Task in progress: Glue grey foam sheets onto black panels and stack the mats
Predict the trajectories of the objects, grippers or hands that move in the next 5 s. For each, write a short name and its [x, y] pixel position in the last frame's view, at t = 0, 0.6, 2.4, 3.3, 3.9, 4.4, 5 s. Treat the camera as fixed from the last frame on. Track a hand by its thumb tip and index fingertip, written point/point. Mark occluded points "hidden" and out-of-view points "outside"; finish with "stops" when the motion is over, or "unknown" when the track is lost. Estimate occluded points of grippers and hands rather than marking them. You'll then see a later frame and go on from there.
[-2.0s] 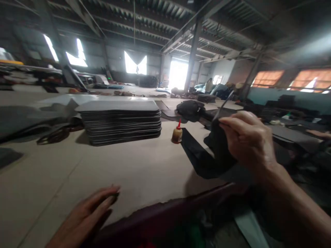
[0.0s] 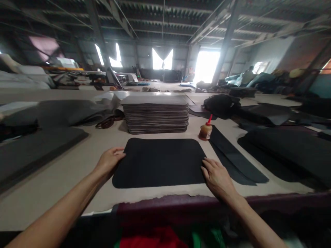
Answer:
black rounded panel: [161, 162] [169, 163] [163, 160] stops
glue bottle with red nozzle: [206, 131] [206, 131] [189, 136] [142, 162] [139, 163] [137, 160] [135, 153]
left hand: [128, 154]/[126, 149] [125, 157]/[122, 151] [185, 179]/[185, 177] [185, 177]/[186, 171] unknown
right hand: [203, 166]/[202, 160] [205, 170]/[203, 164] [189, 143]/[190, 137] [143, 160]/[147, 152] [140, 163]/[142, 156] [137, 158]/[139, 153] [137, 151]/[139, 146]

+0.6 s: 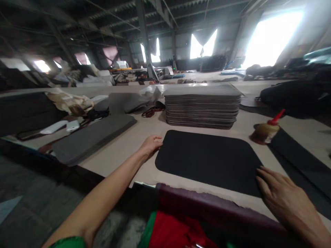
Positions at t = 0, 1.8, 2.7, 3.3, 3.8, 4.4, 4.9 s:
black rounded panel: [207, 160] [200, 155] stops
glue bottle with red nozzle: [265, 132] [238, 135] [183, 153] [181, 153] [178, 149] [177, 142] [178, 133]
left hand: [165, 144]/[162, 139] [228, 181]/[228, 180] [229, 179]/[230, 174] unknown
right hand: [258, 181]/[254, 172] [238, 142]/[239, 135] [184, 150]/[187, 144] [182, 152]/[183, 146] [179, 148]/[180, 143] [178, 141]/[179, 137] [179, 132]/[181, 127]

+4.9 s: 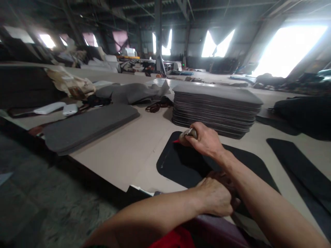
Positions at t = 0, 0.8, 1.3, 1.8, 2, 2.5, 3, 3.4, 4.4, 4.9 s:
glue bottle with red nozzle: [187, 137] [187, 142] [186, 137] [189, 126] [192, 126] [226, 132] [281, 150] [301, 162] outside outside
left hand: [241, 202]/[242, 187] [243, 202]/[242, 186] [243, 202]/[239, 189] [243, 202]/[242, 186] [242, 201]/[240, 189] [241, 202]/[241, 191] [237, 198]/[241, 191] [237, 197]/[241, 189] [237, 195]/[235, 187] [217, 201]/[216, 194]
right hand: [188, 136]/[191, 131] [188, 139]/[190, 135] [188, 135]/[189, 132] [190, 124]/[193, 121] [192, 124]/[195, 121] [226, 129]/[230, 127] [285, 149]/[287, 146] [305, 160]/[309, 156] outside outside

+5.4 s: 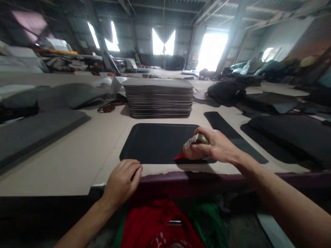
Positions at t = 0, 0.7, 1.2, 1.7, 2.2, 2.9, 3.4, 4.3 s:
glue bottle with red nozzle: [194, 147] [151, 145] [142, 137] [188, 126] [224, 118] [219, 129] [240, 144] [226, 135]
left hand: [141, 168]/[142, 167] [139, 170]/[141, 169] [138, 171]/[141, 170] [139, 169]/[142, 168] [139, 169]/[142, 167] [139, 169]/[142, 167] [158, 156]/[156, 152] [170, 148]/[165, 137]
right hand: [195, 146]/[196, 140] [151, 145]/[152, 138] [144, 135]/[146, 130] unknown

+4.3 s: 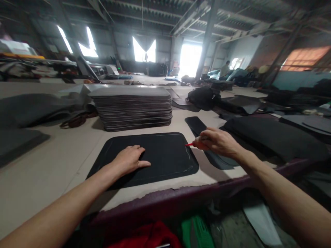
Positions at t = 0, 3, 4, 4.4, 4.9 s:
glue bottle with red nozzle: [204, 143] [184, 120] stops
black fabric strip: [207, 148] [205, 145] [205, 139] [212, 133] [201, 153]
right hand: [203, 141]/[201, 140] [202, 131]/[204, 133] [206, 127]/[207, 130] [218, 121]/[217, 125] [233, 163]/[235, 168]

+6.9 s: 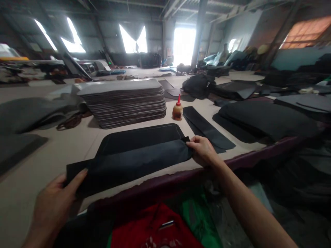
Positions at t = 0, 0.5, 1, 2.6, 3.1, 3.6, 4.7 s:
black fabric strip: [136, 165] [137, 164] [137, 164] [152, 162] [152, 160] [150, 162] [144, 162]
left hand: [89, 170]/[84, 174] [91, 167]/[87, 175] [90, 169]/[88, 176] [92, 169]/[90, 175] [92, 172]/[90, 175] [89, 174]/[88, 170] [106, 181]/[104, 170]

